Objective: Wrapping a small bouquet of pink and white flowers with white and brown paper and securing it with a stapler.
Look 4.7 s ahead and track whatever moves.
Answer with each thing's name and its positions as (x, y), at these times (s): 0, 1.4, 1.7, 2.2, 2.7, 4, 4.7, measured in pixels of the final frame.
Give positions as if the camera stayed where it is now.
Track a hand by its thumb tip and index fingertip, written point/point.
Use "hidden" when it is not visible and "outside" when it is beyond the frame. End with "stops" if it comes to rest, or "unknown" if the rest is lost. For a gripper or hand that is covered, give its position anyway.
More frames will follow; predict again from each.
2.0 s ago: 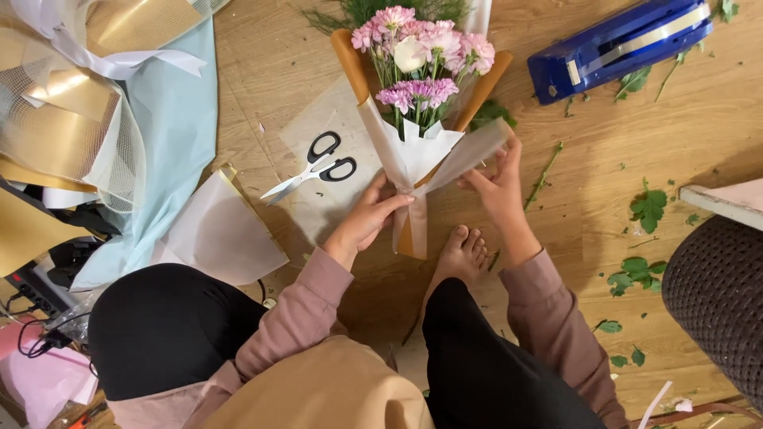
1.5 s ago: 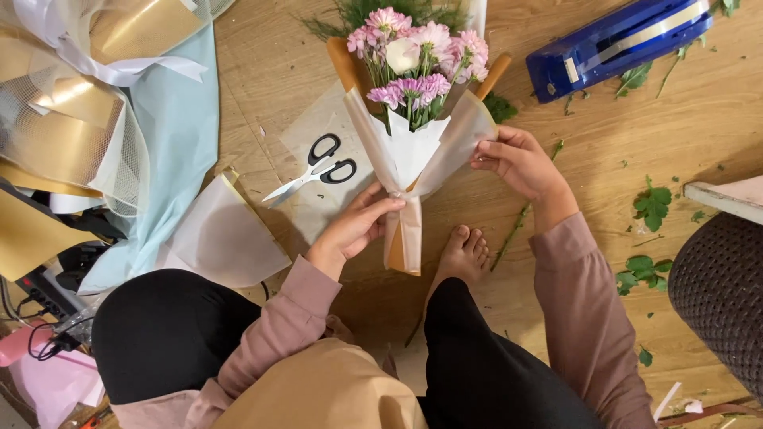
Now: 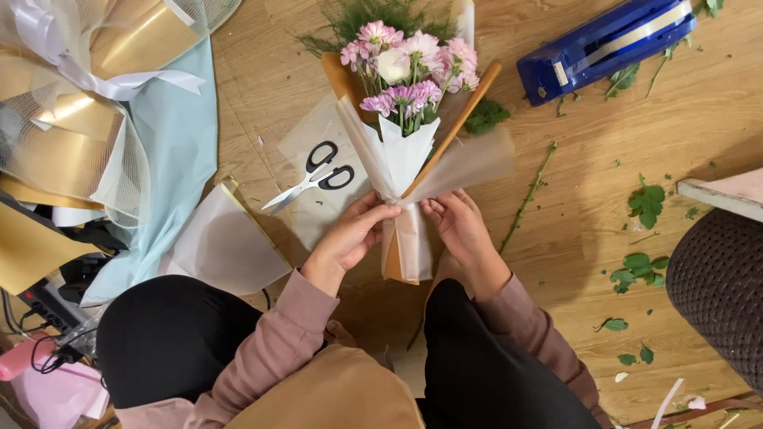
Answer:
pink and white flower bouquet: (405, 125) (412, 130) (417, 136) (414, 141) (415, 144) (402, 136) (399, 131)
frosted gold-edged wrapping sheet: (463, 169) (466, 175) (461, 179) (460, 178) (458, 181) (450, 159) (448, 164)
left hand: (399, 207)/(400, 194) (417, 223)/(407, 195) (431, 225)/(406, 195) (432, 210)/(399, 189) (433, 216)/(409, 195) (431, 217)/(402, 195) (414, 203)/(394, 184)
right hand: (438, 197)/(444, 192) (431, 207)/(438, 200) (425, 212)/(441, 186) (440, 201)/(442, 193) (436, 212)/(453, 204) (419, 234)/(426, 195) (416, 251)/(428, 235)

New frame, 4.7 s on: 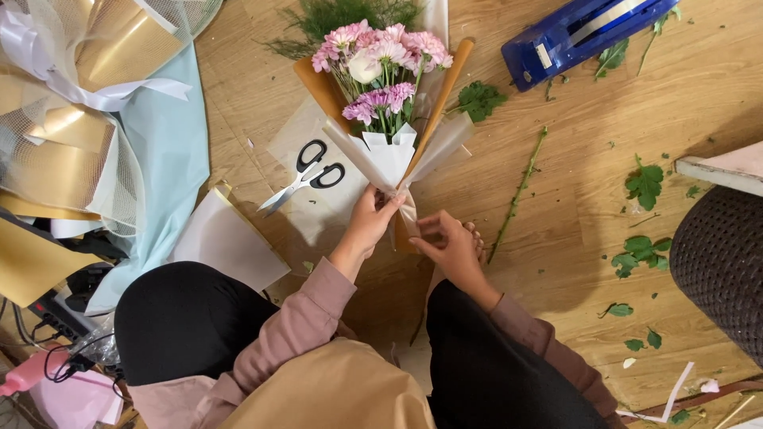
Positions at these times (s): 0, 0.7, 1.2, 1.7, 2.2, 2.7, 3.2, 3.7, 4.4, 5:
pink and white flower bouquet: (384, 123) (384, 121) (386, 129) (388, 136) (388, 141) (386, 146) (381, 142) (374, 143) (374, 144) (380, 55)
frosted gold-edged wrapping sheet: (435, 153) (445, 156) (439, 170) (418, 163) (421, 172) (421, 175) (428, 173) (424, 170) (413, 172) (431, 71)
left hand: (403, 194)/(384, 176) (405, 190)/(392, 177) (407, 201)/(402, 193) (401, 214)/(396, 207) (399, 217)/(392, 208) (398, 222)/(389, 205) (399, 211)/(394, 204) (393, 212)/(387, 201) (391, 213)/(390, 205) (416, 139)/(421, 129)
right hand: (408, 242)/(419, 226) (405, 217)/(413, 195) (432, 173)/(455, 146) (436, 138)/(438, 138) (450, 166)/(436, 123) (438, 194)/(430, 187) (394, 217)/(404, 210) (408, 200)/(417, 194) (435, 145)/(439, 127) (572, 48)/(567, 48)

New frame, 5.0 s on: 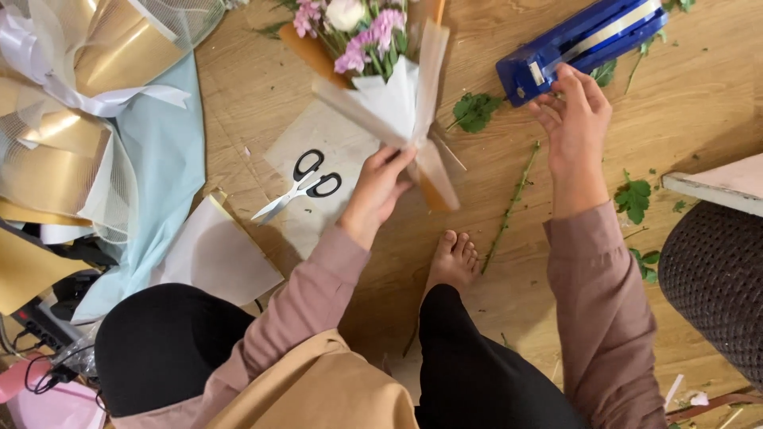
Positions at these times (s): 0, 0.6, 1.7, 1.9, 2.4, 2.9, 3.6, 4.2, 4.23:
pink and white flower bouquet: (379, 69) (420, 34) (461, 30) (464, 31) (465, 31) (445, 43) (454, 37) (457, 24) (458, 22)
frosted gold-edged wrapping sheet: (428, 86) (477, 41) (519, 34) (522, 34) (522, 33) (502, 39) (515, 32) (517, 20) (518, 19)
strip of clear tape: (551, 72) (508, 97) (484, 115) (490, 111) (493, 111) (492, 114) (498, 106) (500, 97) (501, 95)
left hand: (412, 151)/(418, 141) (468, 105)/(461, 101) (486, 123)/(482, 105) (490, 120)/(484, 103) (492, 122)/(486, 105) (489, 119)/(481, 104) (493, 119)/(484, 101) (488, 115)/(475, 91) (488, 114)/(475, 90)
right hand: (563, 68)/(558, 67) (511, 89)/(510, 89) (491, 110)/(493, 108) (493, 112)/(497, 111) (488, 116)/(498, 112) (492, 117)/(498, 125) (496, 116)/(501, 118) (493, 110)/(497, 118) (493, 109)/(496, 116)

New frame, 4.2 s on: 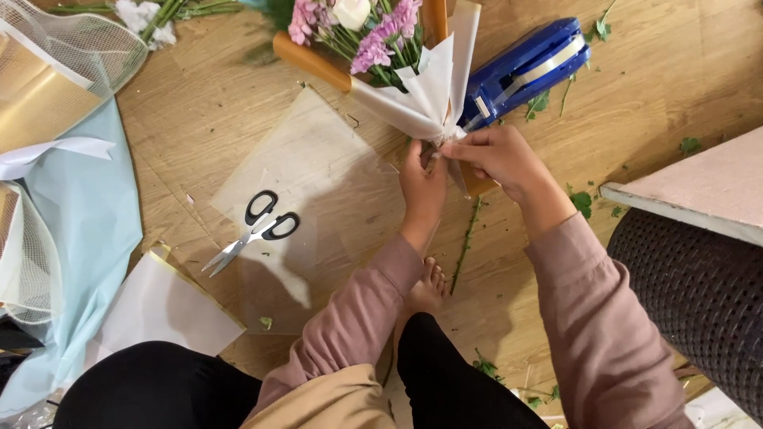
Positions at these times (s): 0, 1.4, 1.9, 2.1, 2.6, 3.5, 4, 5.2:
pink and white flower bouquet: (403, 63) (412, 64) (361, 93) (342, 100) (348, 112) (335, 69) (374, 39) (546, 111)
frosted gold-edged wrapping sheet: (460, 60) (458, 68) (417, 107) (396, 109) (400, 127) (417, 77) (488, 61) (693, 148)
strip of clear tape: (453, 136) (458, 137) (432, 157) (429, 155) (416, 164) (477, 164) hidden hidden
left hand: (442, 150)/(426, 126) (452, 149)/(427, 128) (413, 181)/(388, 159) (400, 183)/(375, 164) (393, 193)/(370, 175) (408, 215)/(402, 181) (450, 223)/(450, 179) (467, 250)/(464, 187)
right hand: (447, 151)/(450, 156) (472, 125)/(468, 120) (465, 123)/(459, 125) (472, 119)/(465, 121) (443, 141)/(439, 145) (530, 136)/(529, 140) (503, 132)/(501, 132) (466, 231)/(472, 217)

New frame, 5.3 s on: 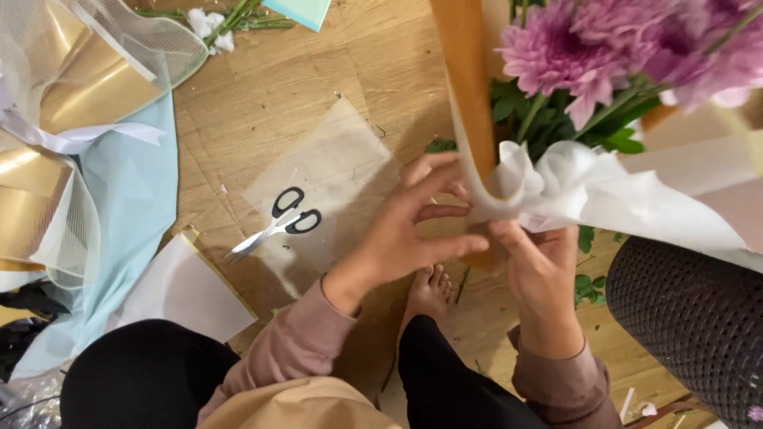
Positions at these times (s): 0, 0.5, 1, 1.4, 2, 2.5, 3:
pink and white flower bouquet: (572, 125) (578, 99) (518, 83) (481, 80) (445, 87) (434, 99) (437, 114)
frosted gold-edged wrapping sheet: (697, 167) (701, 108) (614, 96) (559, 79) (541, 78) (522, 80) (537, 110)
strip of clear tape: hidden (459, 207) (460, 192) (461, 196) (429, 216) (445, 216) (444, 223)
left hand: (483, 249)/(477, 167) (449, 200)/(441, 204) (460, 195)/(451, 198) (464, 195)/(441, 209) (446, 241)/(431, 163) (434, 237)/(419, 164) (434, 246)/(422, 178)
right hand: (488, 215)/(504, 189) (489, 211)/(499, 182) (465, 191)/(480, 200) (444, 203)/(459, 206) (441, 207)/(437, 209) (461, 209)/(473, 207) (447, 204)/(457, 203)

